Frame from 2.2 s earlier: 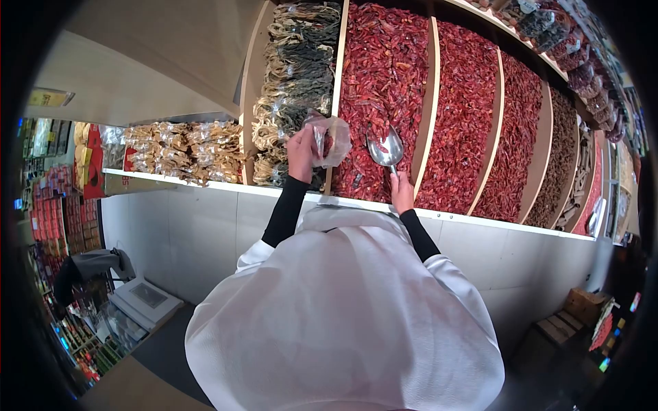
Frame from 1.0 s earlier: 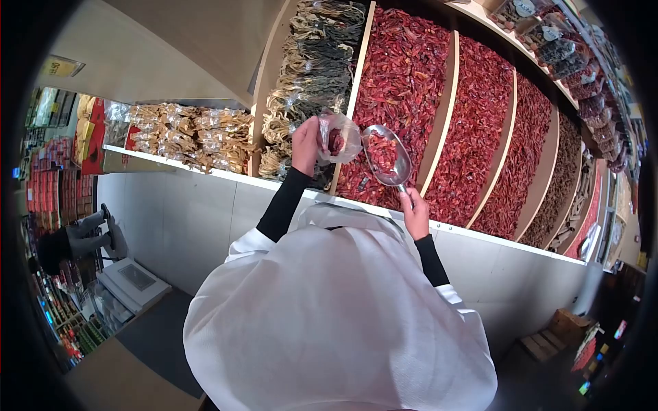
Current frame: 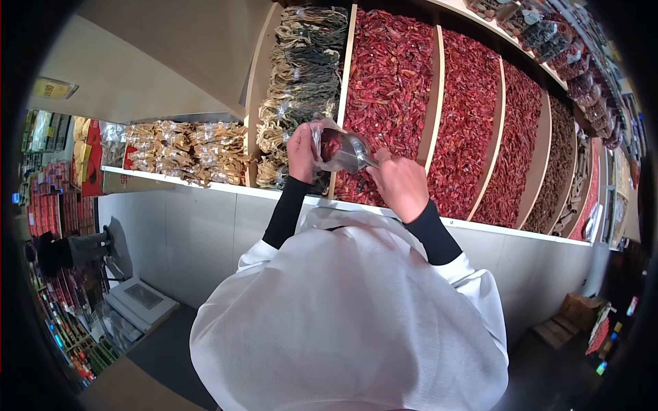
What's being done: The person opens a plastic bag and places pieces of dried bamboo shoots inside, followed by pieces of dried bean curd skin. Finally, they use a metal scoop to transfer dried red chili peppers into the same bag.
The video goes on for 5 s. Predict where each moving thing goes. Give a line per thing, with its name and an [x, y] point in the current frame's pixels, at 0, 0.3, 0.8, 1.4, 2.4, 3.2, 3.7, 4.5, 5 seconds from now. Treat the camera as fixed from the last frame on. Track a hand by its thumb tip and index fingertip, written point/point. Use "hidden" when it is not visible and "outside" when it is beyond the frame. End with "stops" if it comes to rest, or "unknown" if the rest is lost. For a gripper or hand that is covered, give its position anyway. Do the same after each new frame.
clear plastic bag: [329, 145] [322, 141] [336, 142] [332, 143] [333, 142] [333, 139] [332, 141] [324, 137] [315, 139]
metal scoop: [351, 152] [357, 155] [402, 165] [393, 150] [390, 145] [396, 143] [395, 153] [345, 154] [340, 143]
left hand: [305, 126]/[321, 127] [302, 121]/[319, 122] [312, 118]/[328, 121] [307, 121]/[323, 124] [308, 122]/[324, 122] [311, 115]/[326, 112] [311, 118]/[325, 114] [313, 122]/[329, 119] [297, 122]/[312, 114]
right hand: [372, 170]/[386, 167] [391, 182]/[400, 180] [414, 194]/[416, 198] [401, 176]/[402, 181] [390, 172]/[391, 174] [399, 177]/[399, 178] [405, 192]/[404, 190] [377, 176]/[376, 169] [369, 162]/[369, 153]

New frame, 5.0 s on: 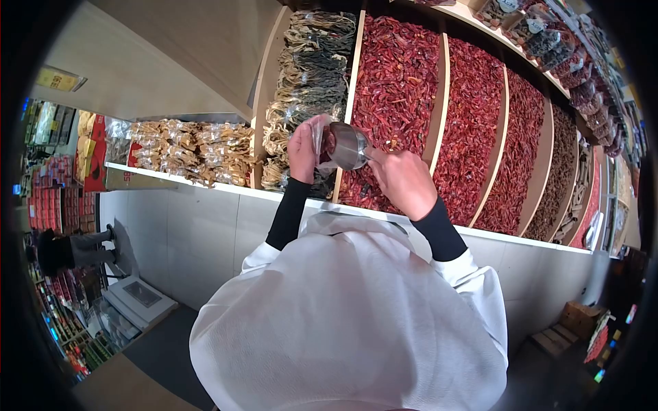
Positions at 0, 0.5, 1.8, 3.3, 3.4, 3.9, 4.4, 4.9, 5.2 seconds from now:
clear plastic bag: [323, 143] [332, 143] [333, 144] [330, 140] [332, 142] [327, 143] [323, 142] [334, 139] [340, 141]
metal scoop: [349, 147] [394, 154] [396, 140] [353, 160] [351, 155] [350, 149] [385, 140] [399, 172] [398, 172]
left hand: [305, 125]/[321, 118] [307, 122]/[321, 114] [310, 125]/[322, 120] [320, 127]/[335, 123] [321, 128]/[336, 125] [310, 126]/[326, 119] [295, 121]/[309, 111] [308, 115]/[320, 108] unknown
right hand: [376, 166]/[377, 158] [410, 186]/[410, 184] [396, 163]/[396, 166] [380, 184]/[383, 185] [378, 177]/[379, 178] [376, 171]/[382, 170] [411, 186]/[412, 176] [400, 210]/[402, 206] [396, 214]/[404, 208]

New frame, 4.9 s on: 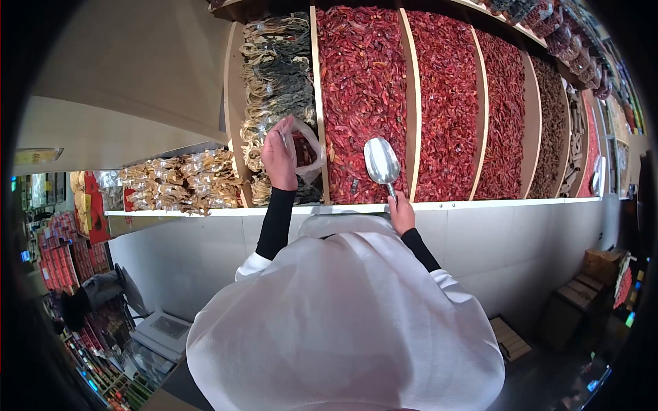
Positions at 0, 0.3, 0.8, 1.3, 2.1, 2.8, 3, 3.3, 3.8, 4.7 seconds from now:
clear plastic bag: [304, 148] [308, 150] [317, 153] [348, 160] [374, 181] [394, 171] [400, 202] [354, 193] [374, 160] [363, 164]
metal scoop: [382, 162] [382, 163] [384, 165] [385, 184] stops
right hand: [392, 199]/[395, 195] [390, 204]/[396, 196] [392, 193]/[402, 187] [370, 162]/[356, 162] [384, 162]/[388, 161] [379, 194]/[383, 148] [366, 194]/[354, 168] [357, 186]/[345, 170] [379, 116]/[352, 128] [378, 171]/[390, 139]

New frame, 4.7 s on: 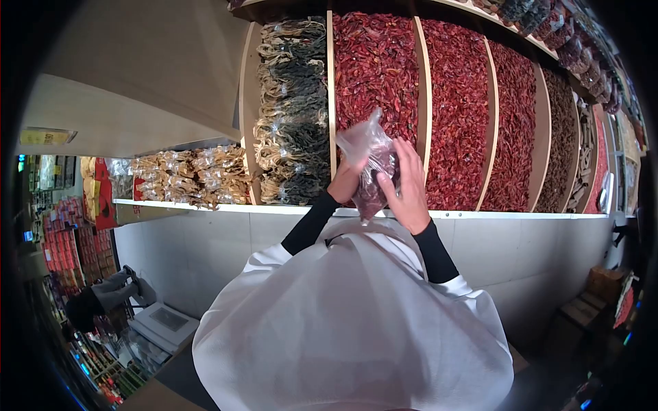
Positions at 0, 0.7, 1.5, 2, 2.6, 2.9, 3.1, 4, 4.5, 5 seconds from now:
clear plastic bag: [371, 166] [383, 164] [381, 157] [383, 151] [388, 116] [387, 102] [385, 145] [396, 132] [412, 172] [417, 179]
left hand: [369, 153]/[380, 145] [364, 161]/[375, 151] [364, 172]/[375, 173] [356, 157]/[367, 172] [356, 71]/[369, 84] [350, 70]/[364, 82] [346, 160]/[362, 172] [389, 180]/[396, 158] [383, 203]/[379, 176] [384, 182]/[401, 178]
right hand: [385, 174]/[399, 143] [405, 193]/[397, 181] [405, 173]/[398, 168] [420, 162]/[412, 177] [427, 86]/[416, 89] [433, 90]/[420, 87] [430, 161]/[420, 163] [440, 188]/[441, 181] [436, 178]/[431, 176] [451, 179]/[441, 175]

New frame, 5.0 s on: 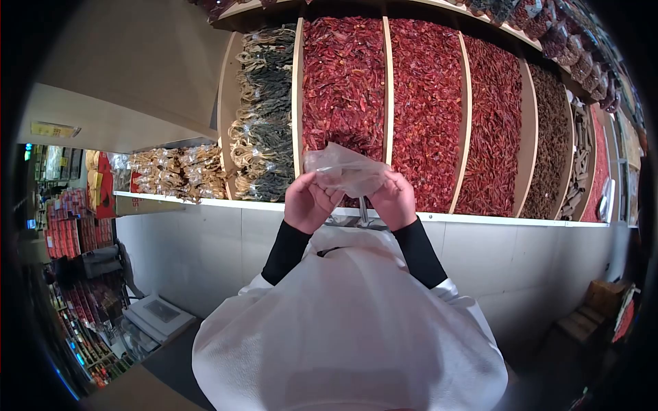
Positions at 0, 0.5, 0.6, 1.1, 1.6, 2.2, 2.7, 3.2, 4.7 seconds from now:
clear plastic bag: [347, 171] [345, 191] [341, 196] [330, 196] [289, 188] [294, 198] [320, 194] [387, 184] [402, 150]
metal scoop: [363, 203] [363, 203] [363, 203] [358, 187] [355, 176] [365, 163] [396, 156] [444, 193] [445, 161]
left hand: [312, 174]/[328, 169] [326, 207]/[329, 207] [317, 200]/[322, 204] [291, 184]/[305, 180] [252, 184]/[261, 177] [265, 186]/[274, 184] [289, 181]/[301, 180] [359, 172]/[373, 169] [394, 131]/[403, 130]
right hand: [388, 171]/[376, 168] [383, 173]/[378, 173] [377, 176]/[374, 178] [367, 181]/[351, 175] [356, 211]/[365, 202] [359, 191]/[365, 196] [392, 198]/[392, 200] [453, 221]/[442, 227] [462, 181]/[458, 193]

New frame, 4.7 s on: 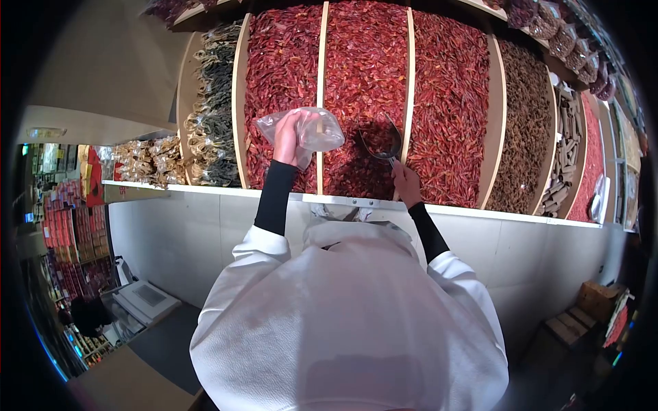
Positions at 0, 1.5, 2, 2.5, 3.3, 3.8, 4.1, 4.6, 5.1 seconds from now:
clear plastic bag: [307, 130] [322, 130] [318, 130] [310, 130] [311, 125] [313, 118] [315, 118] [309, 118] [304, 128]
metal scoop: [381, 143] [348, 134] [367, 126] [370, 175] [374, 155] [374, 144] [380, 139] [344, 134] [329, 131]
left hand: [297, 113]/[308, 111] [321, 111]/[334, 108] [296, 114]/[308, 109] [282, 114]/[294, 109] [291, 107]/[300, 106] [292, 103]/[303, 98] [297, 102]/[309, 96] [311, 108]/[323, 103] [300, 115]/[313, 111]
right hand: [397, 163]/[394, 178] [370, 134]/[387, 134] [405, 148]/[415, 156] [388, 193]/[388, 203] [385, 180]/[384, 189] [389, 177]/[386, 184] [400, 173]/[394, 183] [375, 154]/[379, 165] [351, 138]/[372, 142]

